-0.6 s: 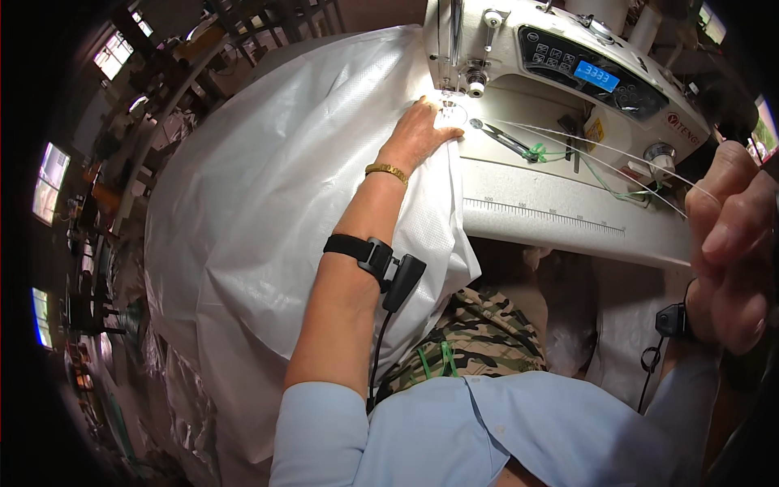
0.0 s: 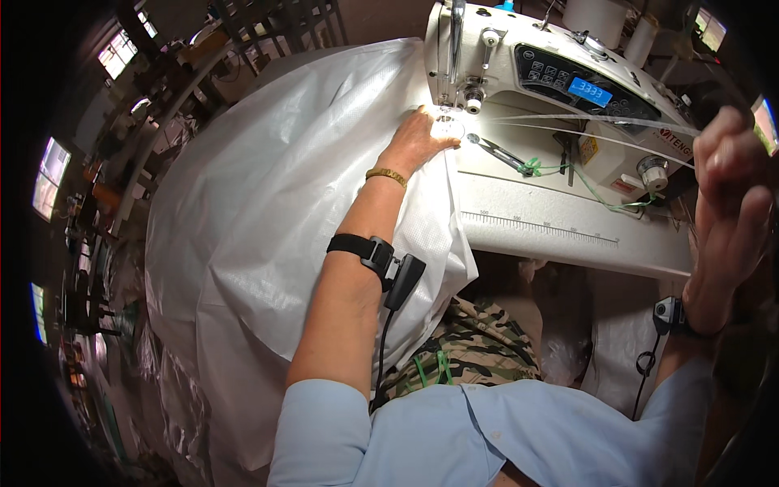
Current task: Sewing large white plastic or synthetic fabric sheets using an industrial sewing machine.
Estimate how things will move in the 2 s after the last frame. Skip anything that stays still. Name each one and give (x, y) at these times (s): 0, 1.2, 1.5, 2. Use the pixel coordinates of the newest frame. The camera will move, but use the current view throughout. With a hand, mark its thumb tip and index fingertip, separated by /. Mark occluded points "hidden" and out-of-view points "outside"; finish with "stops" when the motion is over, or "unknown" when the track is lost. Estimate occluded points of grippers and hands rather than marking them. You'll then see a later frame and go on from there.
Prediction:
right hand: (759, 215)/(714, 168) (633, 61)/(628, 53) (562, 15)/(556, 8) outside

